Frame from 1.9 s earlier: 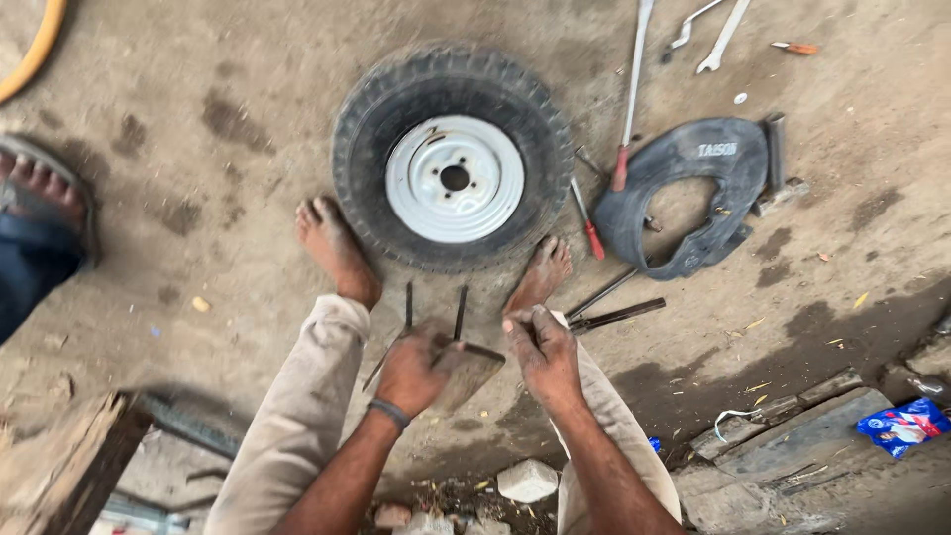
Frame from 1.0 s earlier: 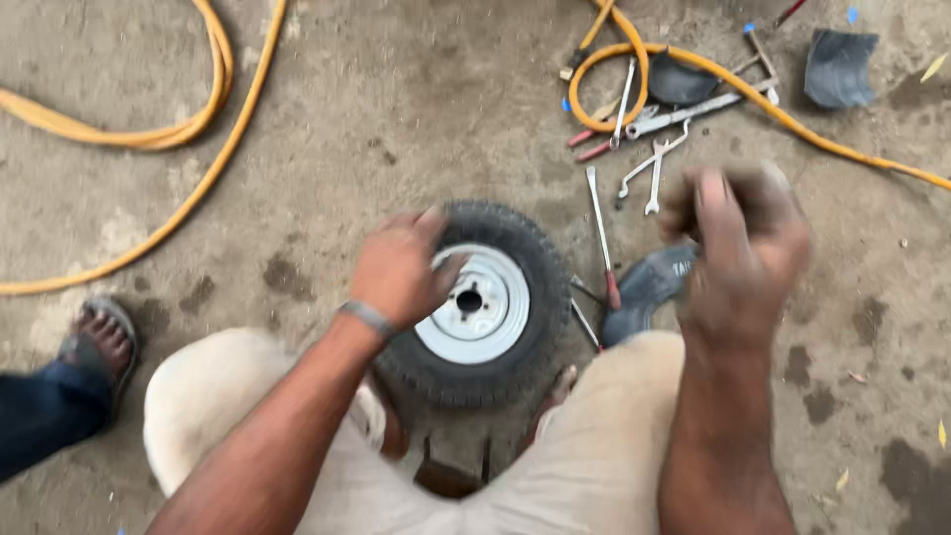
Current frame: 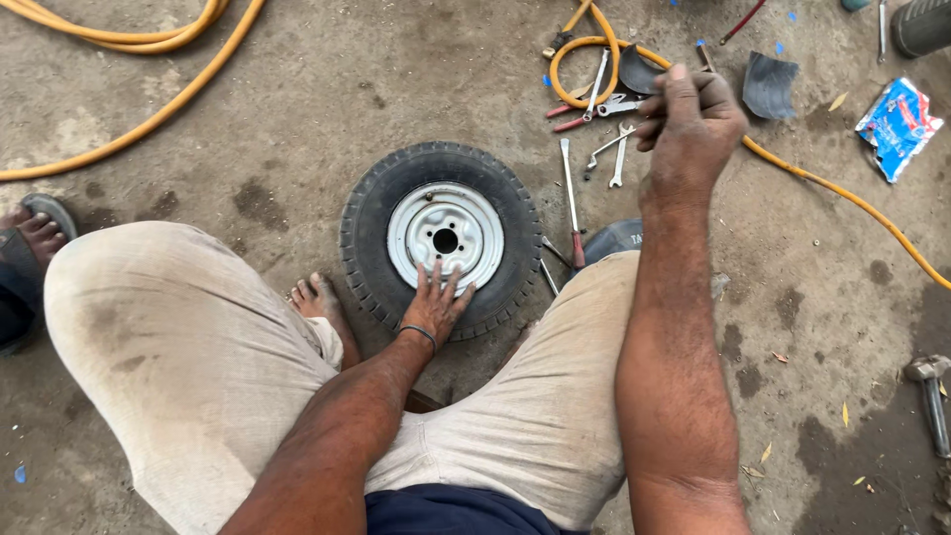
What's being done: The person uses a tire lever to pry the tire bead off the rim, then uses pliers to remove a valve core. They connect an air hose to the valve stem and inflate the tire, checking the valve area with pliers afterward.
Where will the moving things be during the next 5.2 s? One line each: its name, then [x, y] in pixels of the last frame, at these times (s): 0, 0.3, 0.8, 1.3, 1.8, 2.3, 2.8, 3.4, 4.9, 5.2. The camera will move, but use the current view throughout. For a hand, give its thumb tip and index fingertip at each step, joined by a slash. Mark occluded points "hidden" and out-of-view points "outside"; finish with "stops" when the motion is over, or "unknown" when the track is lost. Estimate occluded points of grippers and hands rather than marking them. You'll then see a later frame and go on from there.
small tire on white rim: [443, 239] [435, 198] [437, 200] [434, 207] [434, 222] [436, 208] [431, 198] stops
red-handled pliers: [571, 116] [571, 116] [571, 116] [571, 116] [583, 121] [553, 134] [457, 181] [438, 192] [443, 180] [451, 170]
left hand: [445, 308]/[478, 280] [396, 245]/[410, 213] [442, 251]/[439, 237] [451, 221]/[427, 181] [448, 243]/[427, 203] [450, 227]/[428, 186] [406, 156]/[409, 154] [396, 149]/[398, 155] [415, 159]/[422, 144] [417, 158]/[422, 148]
right hand: [680, 65]/[663, 87] [667, 56]/[652, 76] [729, 67]/[722, 78] [560, 114]/[578, 111] [555, 115]/[586, 135] [545, 131]/[549, 130] [456, 215]/[436, 197] [451, 214]/[426, 208] [454, 210]/[449, 207] [457, 214]/[435, 199]

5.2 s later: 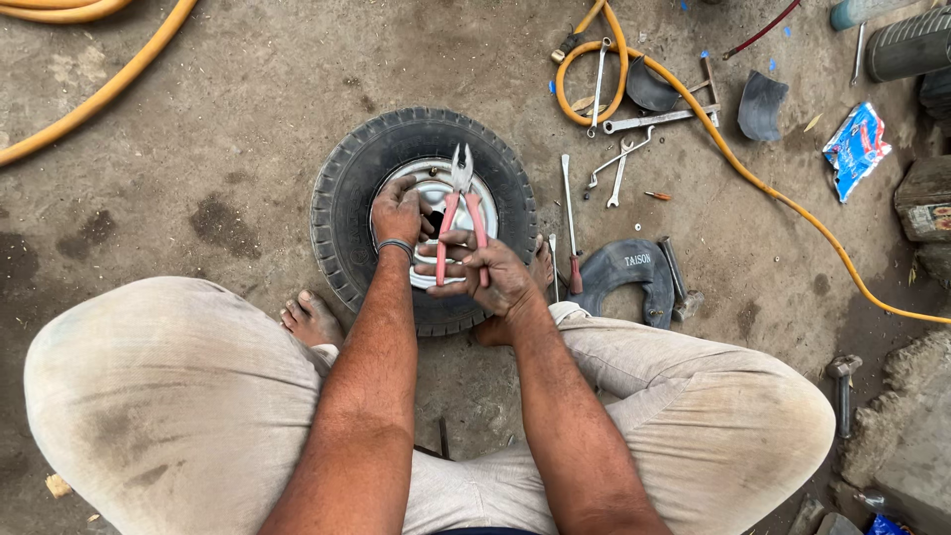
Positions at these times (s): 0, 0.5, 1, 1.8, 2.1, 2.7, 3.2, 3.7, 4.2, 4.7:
red-handled pliers: [462, 205] [442, 222] [445, 217] [453, 220] [455, 217] [534, 186] stops
yellow air hose with brass chuck: [581, 28] [581, 28] [581, 28] [581, 28] [581, 28] [581, 28] [571, 61] [638, 122] [581, 125] [573, 124]
left hand: [418, 182]/[421, 167] [435, 184]/[424, 178] [423, 189]/[424, 167] [441, 182]/[432, 148] [440, 187]/[435, 150] [449, 172]/[435, 144] [445, 186]/[435, 159] [444, 173]/[436, 151] stops
right hand: [468, 257]/[442, 236] [453, 251]/[423, 238] [455, 249]/[445, 246] [468, 251]/[456, 256] [468, 257]/[448, 247] [546, 147]/[557, 141] [563, 71]/[558, 54] [589, 154]/[595, 148] [528, 172]/[541, 150] [528, 177]/[527, 158]

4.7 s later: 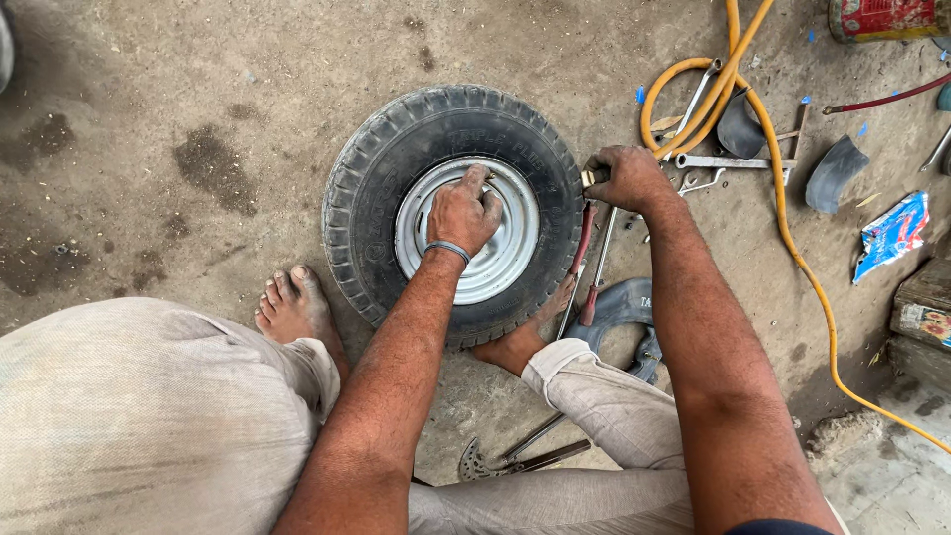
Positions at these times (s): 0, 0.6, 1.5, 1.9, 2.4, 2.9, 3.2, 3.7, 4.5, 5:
yellow air hose with brass chuck: [658, 155] [639, 185] [592, 244] [578, 231] [569, 239] [567, 240] [566, 241] [568, 232] [559, 230] [582, 247]
left hand: [498, 180]/[496, 154] [499, 184]/[495, 158] [502, 170]/[502, 167] [502, 167]/[502, 160] [502, 172]/[506, 169] [501, 174]/[505, 168] [501, 173]/[503, 170] stops
right hand: [584, 192]/[589, 168] [571, 236]/[557, 219] [495, 217]/[517, 202] [495, 177]/[516, 165] [495, 175]/[510, 165] [493, 175]/[507, 160] [495, 177]/[507, 165] [494, 181]/[508, 169] [494, 187]/[500, 175] [501, 192]/[518, 201]

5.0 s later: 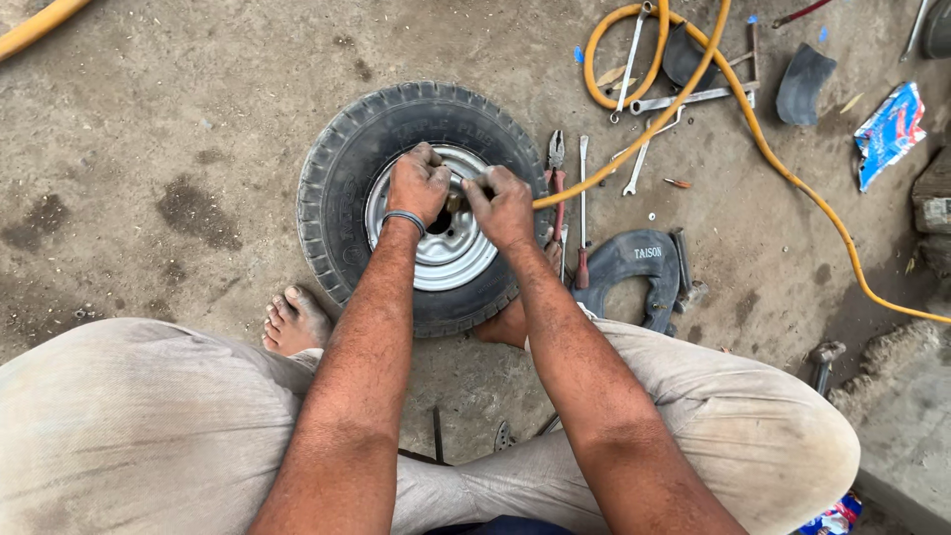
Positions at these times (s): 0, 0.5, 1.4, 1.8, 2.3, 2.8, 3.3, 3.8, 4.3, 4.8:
small tire on white rim: [425, 213] [424, 212] [429, 211] [430, 213] [438, 190] [433, 213] stops
red-handled pliers: [556, 174] [555, 177] [604, 250] [608, 193] [480, 207] [471, 209] [459, 199] [455, 200] [450, 198] [448, 203]
yellow air hose with brass chuck: [541, 204] [525, 227] stops
left hand: [453, 156]/[449, 155] [459, 162]/[445, 147] [448, 177]/[445, 150] [453, 168]/[455, 136] [452, 150]/[454, 136] [457, 166]/[454, 140] [431, 149]/[436, 137] [439, 151]/[445, 149] [444, 185]/[429, 181] [449, 169]/[419, 85]
right hand: [457, 174]/[476, 179] [554, 191]/[584, 195] [605, 238]/[596, 240] [586, 208]/[586, 165] [484, 247]/[489, 229] [477, 252]/[489, 208] [463, 251]/[479, 223] [458, 252]/[465, 239] [443, 248]/[462, 230] [447, 247]/[461, 230]

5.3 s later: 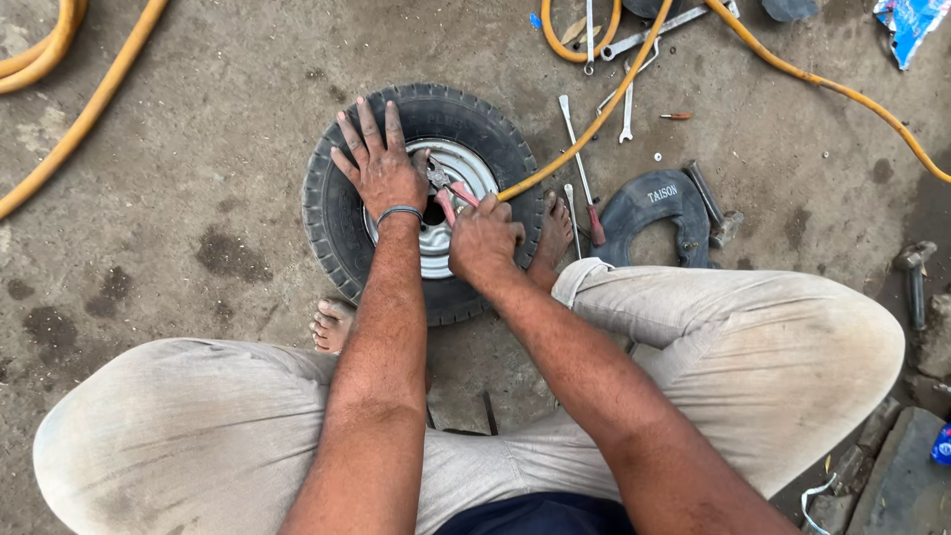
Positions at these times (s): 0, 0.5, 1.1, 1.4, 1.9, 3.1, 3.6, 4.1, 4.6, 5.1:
red-handled pliers: [449, 190] [439, 194] [441, 189] [431, 188] [429, 204] [496, 241] [498, 233] [489, 255] stops
thin red-handled screwdriver: [574, 224] [574, 224] [574, 224] [574, 224] [574, 224] [570, 209] [559, 208] [689, 113] [312, 36] [484, 30]
left hand: [431, 145]/[387, 83] [401, 151]/[374, 128] [422, 166]/[417, 179] [435, 174]/[447, 188] [438, 201]/[453, 202] [510, 315]/[493, 325] [512, 289]/[496, 307] [525, 139]/[521, 165] outside [533, 45]/[492, 38]
right hand: [461, 247]/[479, 218] [441, 254]/[452, 237] [450, 246]/[459, 215] [429, 252]/[441, 221] [441, 215]/[432, 209] [567, 205]/[575, 195] [546, 197]/[559, 198] [715, 1]/[697, 6] [404, 163]/[426, 132] [419, 124]/[412, 96]

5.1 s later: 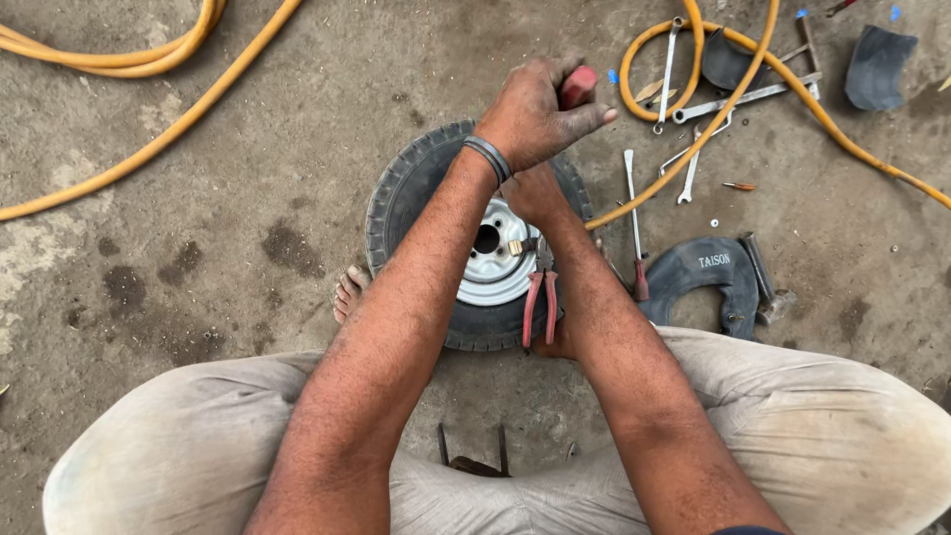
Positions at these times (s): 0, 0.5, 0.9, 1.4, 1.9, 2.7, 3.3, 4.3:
yellow air hose with brass chuck: [593, 224] [593, 224] [593, 224] [589, 226] [599, 229] outside [775, 152] [601, 146]
thin red-handled screwdriver: [574, 92] [591, 114] [567, 118] [588, 122] [585, 117] [565, 103] [559, 95] [568, 101]
left hand: [618, 113]/[579, 100] [626, 113]/[596, 118] [606, 117]/[570, 120] [619, 122]/[584, 124] [619, 120]/[590, 121] [598, 105]/[562, 111] [592, 95]/[558, 103] [605, 106]/[571, 106]
right hand: [490, 162]/[488, 135] [490, 192]/[502, 154] [512, 203]/[518, 193] [515, 221]/[524, 222] [529, 259]/[533, 235] outside [671, 98]/[675, 115] [505, 191]/[506, 152]

